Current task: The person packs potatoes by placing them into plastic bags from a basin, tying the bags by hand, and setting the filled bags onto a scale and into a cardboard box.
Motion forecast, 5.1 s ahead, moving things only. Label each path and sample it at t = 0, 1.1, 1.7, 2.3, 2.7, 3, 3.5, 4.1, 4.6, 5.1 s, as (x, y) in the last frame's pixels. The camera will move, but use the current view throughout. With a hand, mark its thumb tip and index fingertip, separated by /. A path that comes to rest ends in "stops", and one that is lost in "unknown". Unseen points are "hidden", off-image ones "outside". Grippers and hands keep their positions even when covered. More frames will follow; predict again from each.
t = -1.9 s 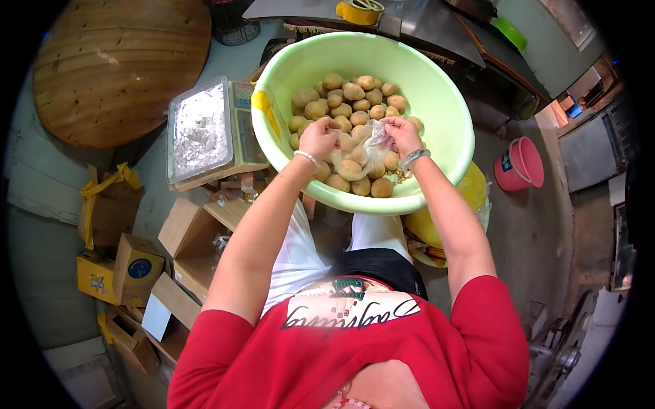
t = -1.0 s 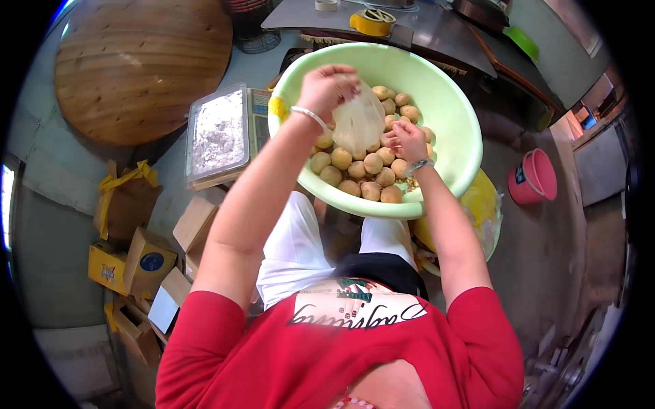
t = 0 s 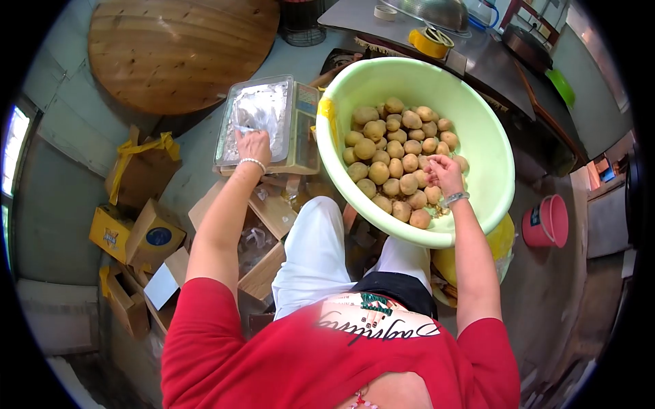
clear plastic bag with a potato inside: (253, 112) (243, 139) (243, 163) (248, 160) (248, 160) (248, 160) (248, 160) (260, 154) (253, 170) (233, 133)
left hand: (261, 144)/(264, 140) (291, 132)/(288, 124) (292, 205)/(290, 187) (278, 239)/(277, 224) (279, 241)/(277, 226) (270, 237)/(266, 224) (238, 205)/(219, 174) (260, 159)/(270, 119) (255, 194)/(266, 165) (229, 126)/(231, 126)
right hand: (431, 160)/(428, 159) (427, 166)/(425, 166) (422, 169)/(419, 169) (419, 172)/(417, 171) (420, 172)/(417, 171) (420, 171)/(417, 171) (418, 173)/(415, 173) (416, 179)/(413, 179) stops

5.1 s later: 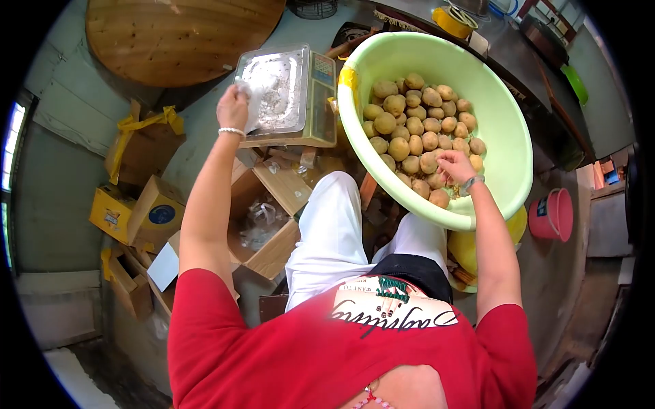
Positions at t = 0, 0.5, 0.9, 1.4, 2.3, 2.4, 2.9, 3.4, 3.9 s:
clear plastic bag with a potato inside: (249, 100) (373, 55) (447, 173) (438, 163) (440, 169) (442, 167) (439, 172) stops
left hand: (242, 94)/(244, 93) (356, 35)/(364, 35) (434, 147)/(436, 149) (420, 135)/(425, 133) (425, 133)/(419, 132) (432, 139)/(424, 137) (444, 147)/(437, 138) (456, 153)/(457, 143) (447, 168)/(453, 151)
right hand: (438, 160)/(437, 163) (448, 147)/(446, 145) (439, 164)/(433, 150) (455, 144)/(447, 144) (449, 144)/(441, 148) (453, 141)/(447, 144) (441, 148)/(437, 155) (434, 168)/(437, 169) (453, 141)/(442, 152)

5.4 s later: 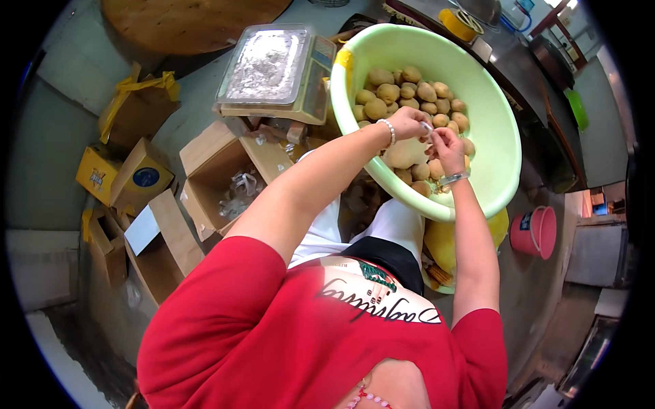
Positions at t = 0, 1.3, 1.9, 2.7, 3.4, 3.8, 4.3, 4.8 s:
clear plastic bag with a potato inside: (406, 149) (234, 172) (243, 193) (242, 194) (242, 194) (242, 194) (242, 194) hidden
left hand: (427, 132)/(430, 132) (230, 156)/(235, 150) (251, 206)/(253, 206) (232, 175)/(233, 174) (240, 219)/(245, 217) (248, 205)/(246, 206) (249, 185)/(246, 183) (419, 151)/(423, 145)
right hand: (433, 133)/(432, 135) (436, 164)/(433, 166) (434, 166)/(432, 168) (432, 166)/(430, 168) (430, 166)/(429, 169) (430, 165)/(428, 167) (424, 177)/(424, 176) (432, 178)/(432, 177)

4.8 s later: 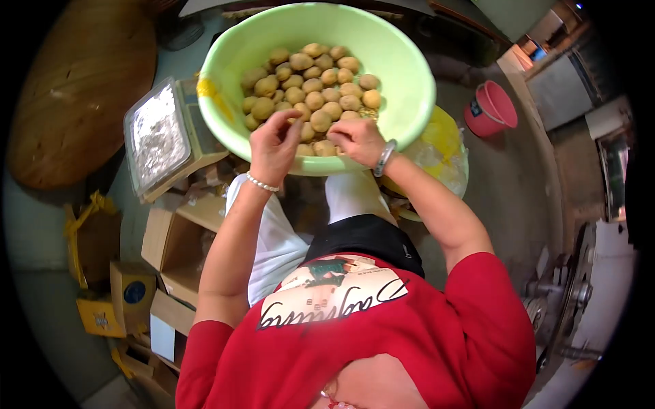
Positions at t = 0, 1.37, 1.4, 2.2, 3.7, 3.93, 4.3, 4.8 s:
clear plastic bag: hidden (453, 138) (455, 135) (341, 93) (311, 99) (300, 81) (259, 78) (280, 86)
left hand: (297, 123)/(298, 115) (314, 128)/(313, 127) (314, 128)/(314, 127) (306, 92)/(307, 92) (278, 85)/(279, 90) (263, 93)/(265, 99) (214, 86)/(227, 84) (239, 83)/(247, 86)
right hand: (333, 136)/(333, 135) (484, 107)/(478, 112) (488, 106)/(482, 111) (371, 118)/(378, 116) (349, 103)/(324, 91) (341, 43)/(335, 41) (332, 85)/(330, 85) (282, 128)/(276, 113)

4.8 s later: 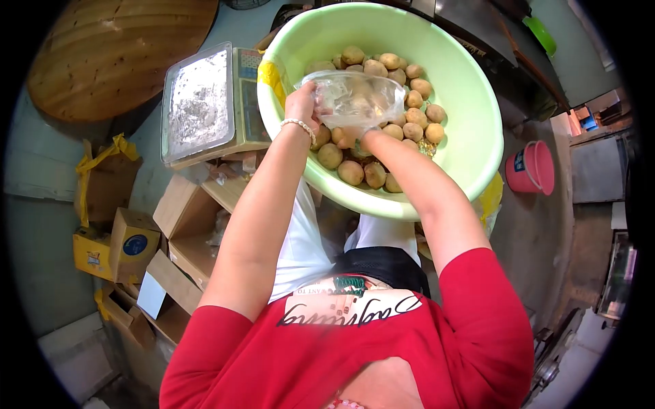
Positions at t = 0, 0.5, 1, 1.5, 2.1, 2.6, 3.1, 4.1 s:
clear plastic bag: (355, 100) (374, 139) (363, 146) (362, 132) (354, 131) (364, 135) (377, 126) (359, 147)
potato: hidden (430, 145) (356, 137) (348, 144) (356, 150) (366, 156) (377, 142) (360, 164)
left hand: (311, 81)/(318, 87) (347, 128)/(340, 129) (340, 128)/(337, 128) (343, 98)/(337, 104) (352, 100)/(345, 96) (363, 105)/(357, 101) (370, 110)/(369, 115) (376, 131)/(373, 129)
right hand: (340, 140)/(338, 121) (431, 149)/(422, 134) (360, 135)/(368, 126) (406, 155)/(402, 151) (375, 139)/(365, 130) (380, 112)/(375, 108) (410, 89)/(400, 93) (385, 126)/(382, 118)

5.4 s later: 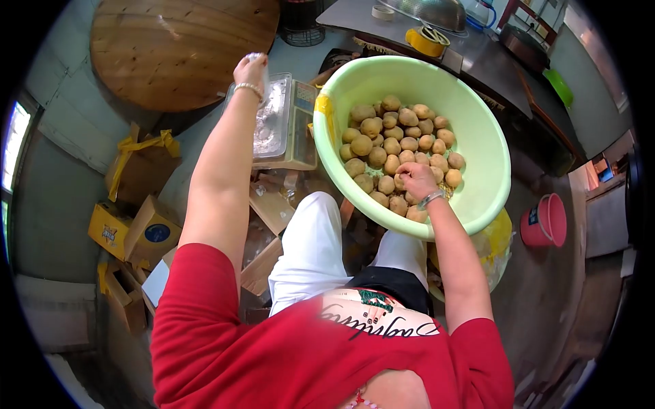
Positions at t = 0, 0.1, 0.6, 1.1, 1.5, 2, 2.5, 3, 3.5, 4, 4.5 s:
clear plastic bag: (258, 90) (257, 100) (249, 116) (248, 121) (250, 124) (249, 129) (250, 128) (250, 128) (250, 128) (250, 126) (252, 110)
potato: (267, 105) (260, 101) (244, 104) (245, 118) (245, 118) (245, 118) (245, 118) (245, 118) (245, 118) (245, 118) (255, 112)
left hand: (264, 56)/(261, 55) (258, 79)/(256, 79) (246, 141)/(245, 139) (253, 151)/(251, 147) (253, 156)/(253, 154) (259, 168)/(254, 170) (273, 208)/(264, 212) (268, 209)/(259, 210) (249, 169)/(236, 159) (248, 157)/(250, 149) (250, 117)/(247, 113)

